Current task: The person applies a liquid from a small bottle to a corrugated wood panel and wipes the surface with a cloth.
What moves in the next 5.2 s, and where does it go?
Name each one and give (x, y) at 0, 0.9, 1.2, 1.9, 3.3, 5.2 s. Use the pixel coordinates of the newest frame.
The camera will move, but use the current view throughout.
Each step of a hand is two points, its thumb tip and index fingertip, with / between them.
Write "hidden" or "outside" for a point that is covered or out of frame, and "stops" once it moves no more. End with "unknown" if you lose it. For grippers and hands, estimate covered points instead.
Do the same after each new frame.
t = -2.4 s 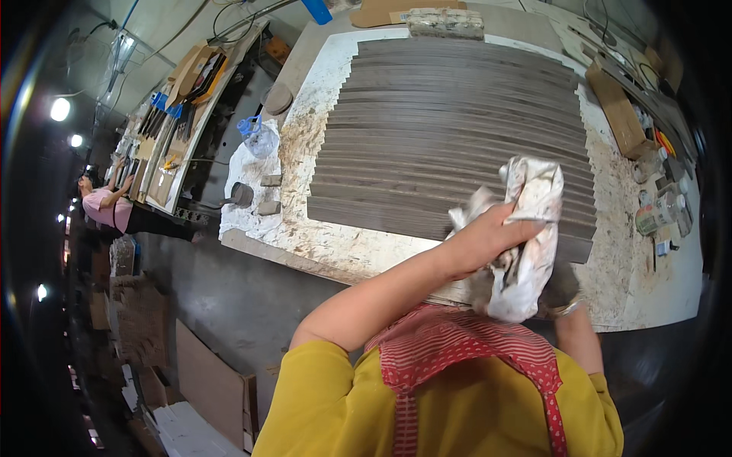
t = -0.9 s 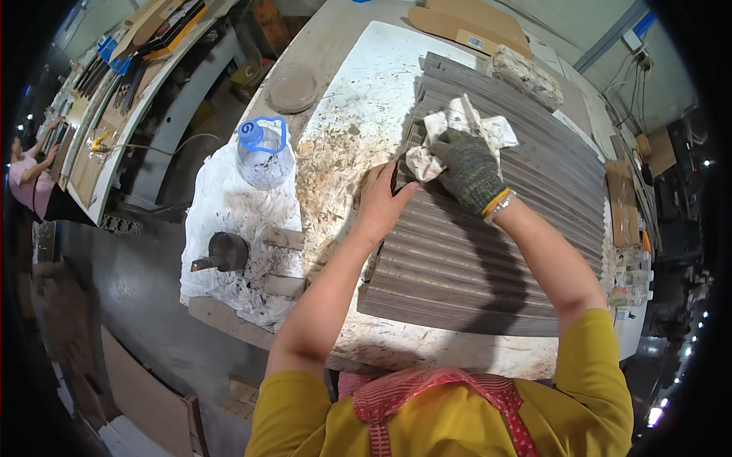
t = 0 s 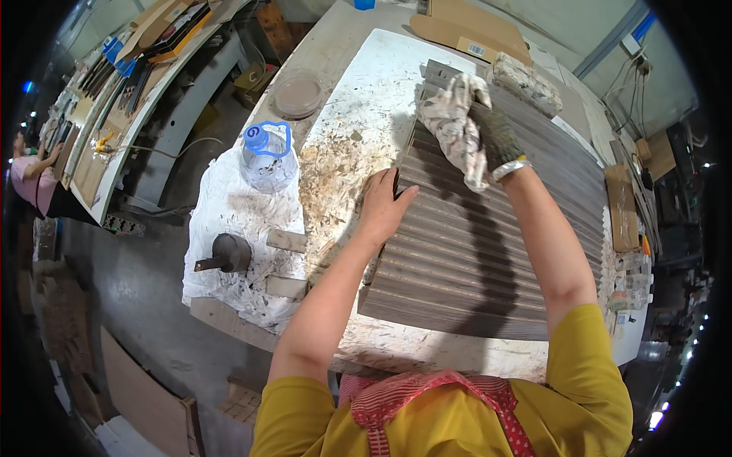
stained white cloth: (455, 123) (400, 249) (364, 153) (353, 131) (435, 109) (612, 309)
stack of gray-brown wood strips: (486, 211) (486, 211) (486, 211) (486, 211) (486, 211) (527, 217)
left hand: (414, 188)/(390, 169) (427, 234)/(417, 214) (375, 120)/(363, 105) (349, 94)/(334, 85) (425, 107)/(439, 91) (519, 112)/(516, 100)
right hand: (464, 100)/(456, 97) (432, 272)/(434, 228) (559, 238)/(571, 219) (571, 255)/(577, 243) (571, 260)/(579, 247) (515, 356)/(519, 341)

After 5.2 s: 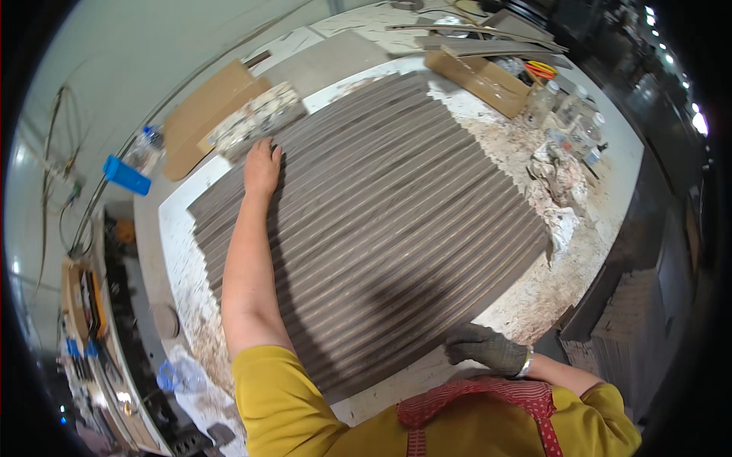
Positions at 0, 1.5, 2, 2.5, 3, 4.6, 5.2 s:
stack of gray-brown wood strips: (372, 223) (383, 276) (398, 279) (360, 311) (407, 310) (386, 231) (403, 264)
left hand: (277, 150)/(268, 140) (320, 198)/(304, 192) (369, 309)/(373, 291) (443, 369)/(439, 359) (414, 405)/(411, 403) (278, 231)/(254, 227) (319, 214)/(296, 222)
right hand: (462, 363)/(451, 350) (576, 249)/(563, 241) (564, 156)/(562, 145) (384, 139)/(381, 127) (446, 196)/(458, 184) (464, 365)/(447, 361) (475, 371)/(462, 373)

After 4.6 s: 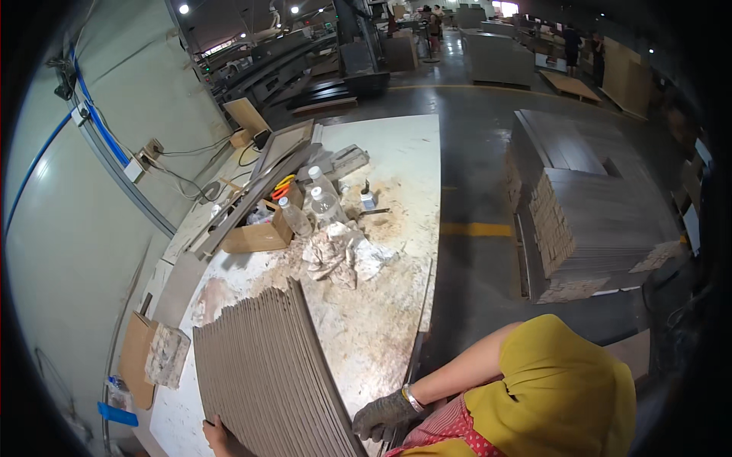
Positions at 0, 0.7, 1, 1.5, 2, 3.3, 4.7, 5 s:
stack of gray-brown wood strips: (269, 383) (282, 397) (264, 402) (238, 394) (250, 397) (271, 402) (291, 396) (266, 407)
left hand: (217, 417)/(205, 422) (222, 396)/(218, 407) (224, 362)/(217, 370) (163, 354)/(151, 350) (165, 346)/(156, 347) (177, 410)/(180, 417) (192, 456)/outside outside
right hand: (359, 435)/(356, 438) (374, 433)/(376, 438) (351, 434)/(352, 446) (219, 329)/(218, 316) (222, 336)/(223, 324) (212, 319)/(208, 315) (241, 258)/(244, 251) (250, 288)/(254, 289)

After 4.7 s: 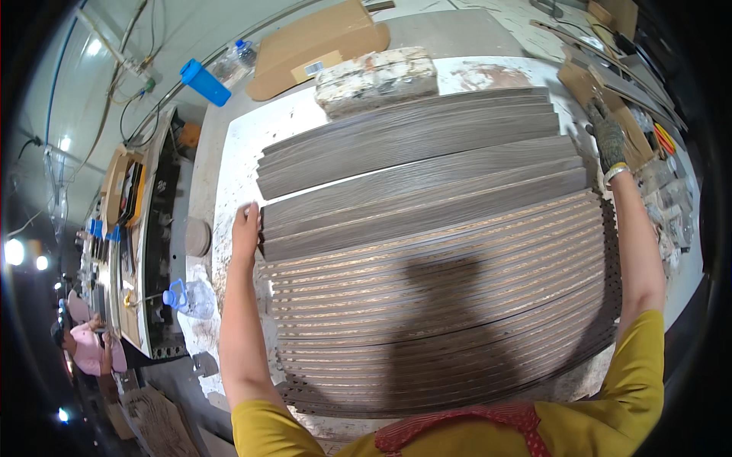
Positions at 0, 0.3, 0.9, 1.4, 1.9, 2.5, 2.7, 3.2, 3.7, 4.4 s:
stack of gray-brown wood strips: (435, 251) (427, 260) (452, 259) (454, 254) (441, 247) (439, 266) (440, 271) (441, 275) (445, 263) (435, 272)
left hand: (252, 205)/(250, 209) (259, 218)/(263, 227) (244, 231)/(259, 236) (253, 236)/(251, 228) (249, 201)/(242, 203) (265, 277)/(268, 272) (250, 289)/(264, 287) (266, 309)/(263, 291) (242, 290)/(244, 278) (277, 367)/(279, 347)
right hand: (578, 112)/(579, 106) (563, 147)/(557, 148) (578, 150)/(573, 152) (574, 171)/(578, 152) (558, 148)/(559, 125) (596, 205)/(593, 198) (609, 208)/(598, 211) (604, 228)/(602, 204) (610, 213)/(613, 197) (616, 284)/(614, 267)

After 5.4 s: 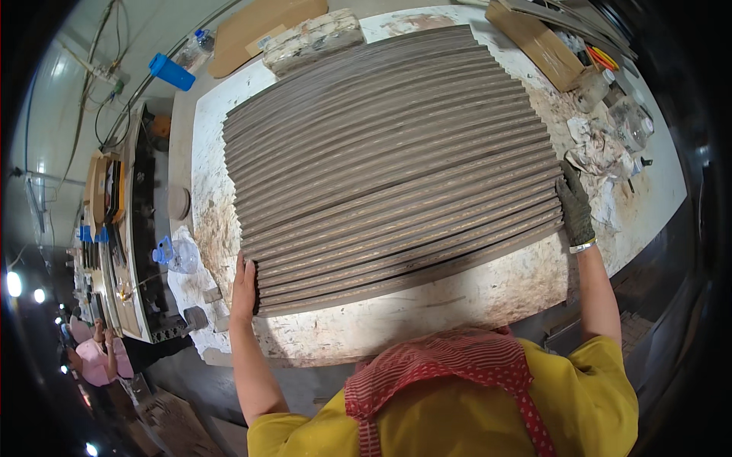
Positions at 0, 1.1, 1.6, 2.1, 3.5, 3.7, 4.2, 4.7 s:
stack of gray-brown wood strips: (389, 169) (371, 175) (373, 171) (379, 169) (404, 168) (389, 165) (380, 165) (373, 169)
left hand: (245, 260)/(240, 248) (250, 289)/(249, 278) (255, 287)/(254, 278) (303, 198)/(276, 176) (249, 214)/(243, 222) (248, 218)/(244, 228) (244, 180)/(235, 191) (234, 144)/(230, 159)
right hand: (560, 179)/(561, 163) (577, 192)/(574, 175) (568, 192)/(570, 178) (489, 163)/(492, 127) (537, 134)/(532, 123) (540, 141)/(537, 132) (510, 92)/(528, 90) (501, 66)/(512, 57)

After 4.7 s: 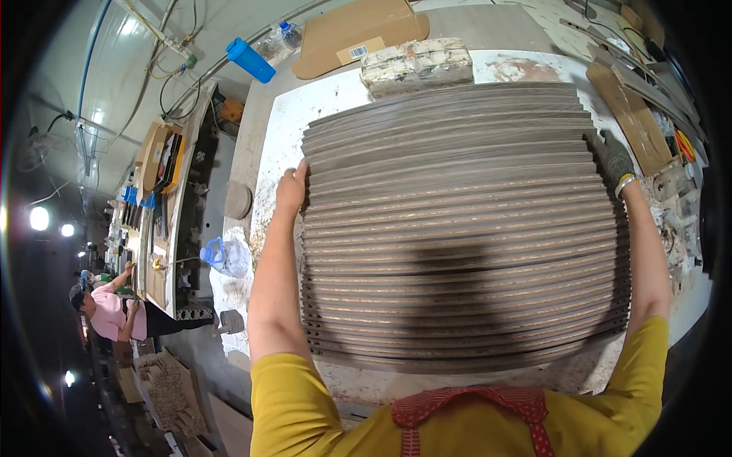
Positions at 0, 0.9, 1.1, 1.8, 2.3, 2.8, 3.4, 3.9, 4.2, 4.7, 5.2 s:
stack of gray-brown wood strips: (460, 223) (472, 228) (474, 223) (475, 232) (481, 243) (480, 254) (484, 254) (474, 252) (469, 236) (467, 235) (479, 236)
left hand: (317, 156)/(309, 168) (365, 143)/(343, 123) (390, 188)/(370, 157) (397, 252)/(379, 213) (447, 295)/(432, 252) (317, 330)/(299, 312) (305, 329)/(301, 315) (380, 316)/(352, 286) (465, 271)/(439, 227) (297, 303)/(292, 287) (303, 296)/(303, 284)
right hand: (602, 140)/(612, 131) (553, 133)/(563, 107) (550, 190)/(561, 151) (568, 251)/(585, 213) (507, 309)/(524, 264) (620, 316)/(638, 297) (622, 317)/(626, 309) (610, 295)/(634, 270) (562, 280)/(575, 239) (643, 294)/(649, 274) (629, 295)/(636, 275)

